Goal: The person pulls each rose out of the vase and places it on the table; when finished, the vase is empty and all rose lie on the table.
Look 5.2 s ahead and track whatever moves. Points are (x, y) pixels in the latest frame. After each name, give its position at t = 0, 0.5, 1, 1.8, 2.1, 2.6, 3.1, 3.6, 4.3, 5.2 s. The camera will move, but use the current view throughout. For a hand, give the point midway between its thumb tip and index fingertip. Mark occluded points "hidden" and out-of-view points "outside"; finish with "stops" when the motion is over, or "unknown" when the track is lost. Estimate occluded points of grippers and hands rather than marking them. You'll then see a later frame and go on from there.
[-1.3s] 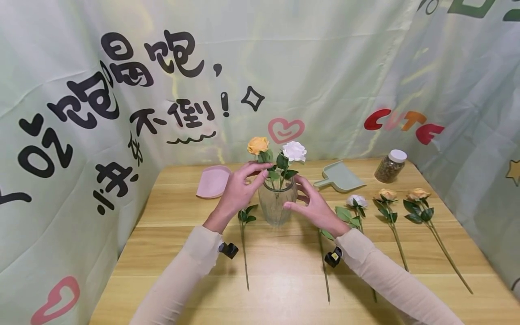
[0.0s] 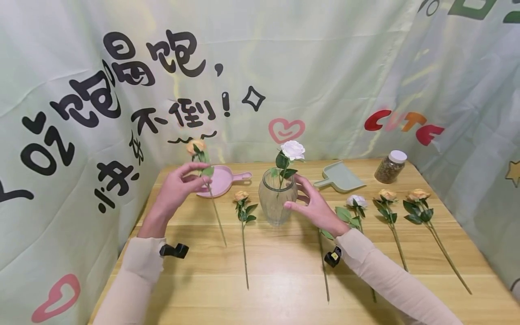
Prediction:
orange rose: (206, 175) (211, 218) (217, 224) (214, 225) stops
white rose: (285, 169) (285, 169) (285, 169) (285, 169) (285, 169) (285, 169) (287, 167) (278, 161) (248, 135) (172, 143)
left hand: (213, 173) (219, 217) (223, 223) (220, 225) (209, 209) (247, 176) (291, 180) (285, 162) (249, 133) (171, 137)

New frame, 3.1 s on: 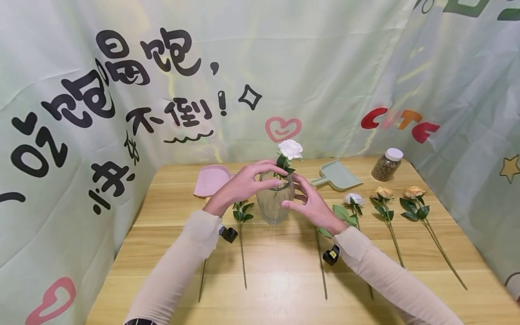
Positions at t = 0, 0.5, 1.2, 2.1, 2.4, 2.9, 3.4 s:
white rose: (284, 166) (275, 160) (245, 134) (168, 143) (164, 180) (172, 214) (177, 221)
left hand: (288, 178) (282, 161) (246, 132) (167, 137) (164, 172) (173, 210) (180, 218)

